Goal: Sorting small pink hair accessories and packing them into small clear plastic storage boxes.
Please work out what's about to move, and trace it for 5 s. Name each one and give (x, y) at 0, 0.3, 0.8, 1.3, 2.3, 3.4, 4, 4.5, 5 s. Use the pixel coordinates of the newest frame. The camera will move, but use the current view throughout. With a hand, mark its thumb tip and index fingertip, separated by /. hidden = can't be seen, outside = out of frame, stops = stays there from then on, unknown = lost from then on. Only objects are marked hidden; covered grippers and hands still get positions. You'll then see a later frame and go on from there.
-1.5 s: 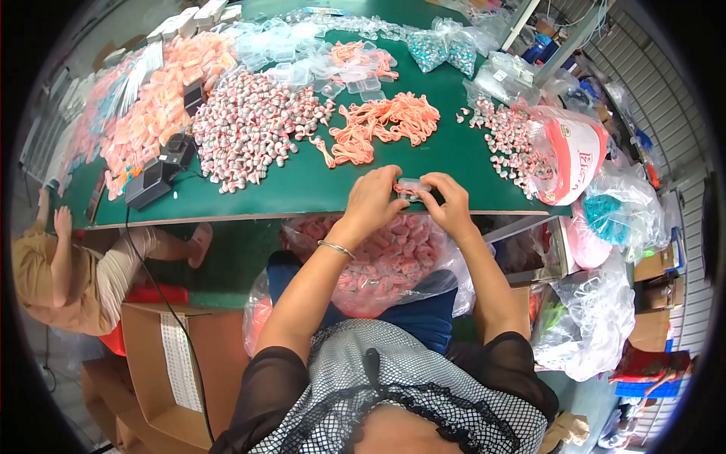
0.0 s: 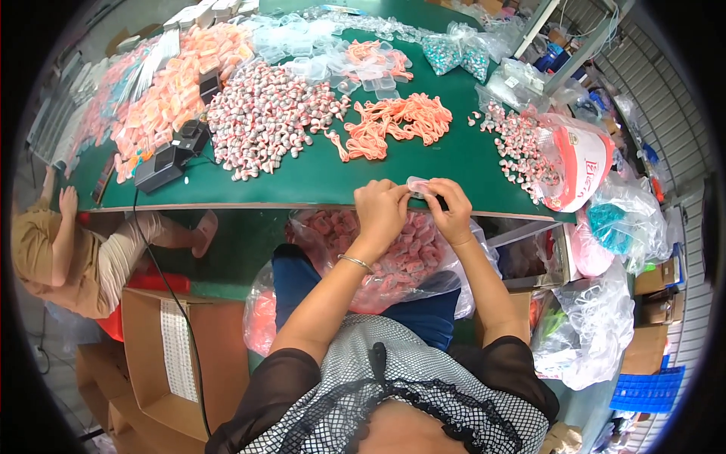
small clear plastic box with pink contents: (416, 186) (416, 186) (419, 191) (416, 208) hidden hidden hidden hidden hidden
small clear hinged plastic box: (379, 84) (379, 84) (379, 84) (379, 84) (389, 86) (415, 171) stops
small pink and gray accessory: hidden hidden hidden hidden hidden hidden (332, 133) (371, 178) hidden
small pink clip: hidden hidden hidden hidden hidden hidden hidden (444, 173) (422, 183)
left hand: (407, 196)/(406, 192) (404, 211)/(407, 190) (409, 201)/(413, 183) (407, 215)/(404, 205) (398, 235)/(399, 229) (319, 119)/(318, 120) (329, 134)/(330, 130) (369, 177)/(367, 171) (417, 186)/(411, 183)
right hand: (427, 194)/(431, 186) (427, 195)/(430, 186) (422, 205)/(425, 189) (417, 218)/(414, 204) (394, 84)/(399, 80) (468, 171)/(459, 162) (467, 124)/(469, 122) (444, 173)/(445, 167) (424, 182)/(427, 175)

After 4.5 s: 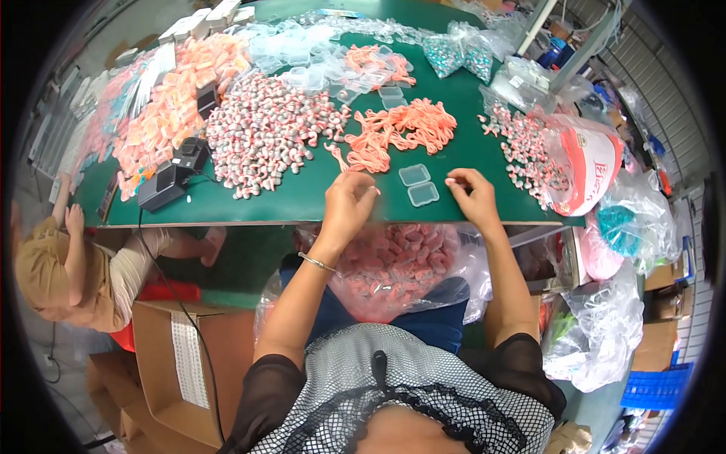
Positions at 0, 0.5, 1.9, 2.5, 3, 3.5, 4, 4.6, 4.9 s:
small clear hinged plastic box: (419, 185) (419, 185) (415, 190) (418, 190) (419, 194) (417, 198) (418, 198) (421, 209) (413, 220)
small pink clip: (450, 182) (428, 193) hidden hidden hidden hidden hidden hidden hidden
left hand: (373, 190)/(371, 183) (423, 196)/(417, 194) (416, 212)/(410, 185) (416, 212)/(411, 187) (416, 211)/(406, 175) (405, 200)/(402, 196) (407, 204)/(404, 200) (414, 212)/(413, 197) (407, 222)/(404, 213)
right hand: (451, 182)/(451, 175) (431, 192)/(433, 185) (428, 191)/(426, 185) (435, 197)/(429, 185) (431, 185)/(433, 178) (431, 204)/(433, 197) (431, 205)/(432, 199) (425, 216)/(428, 198) (418, 226)/(419, 212)

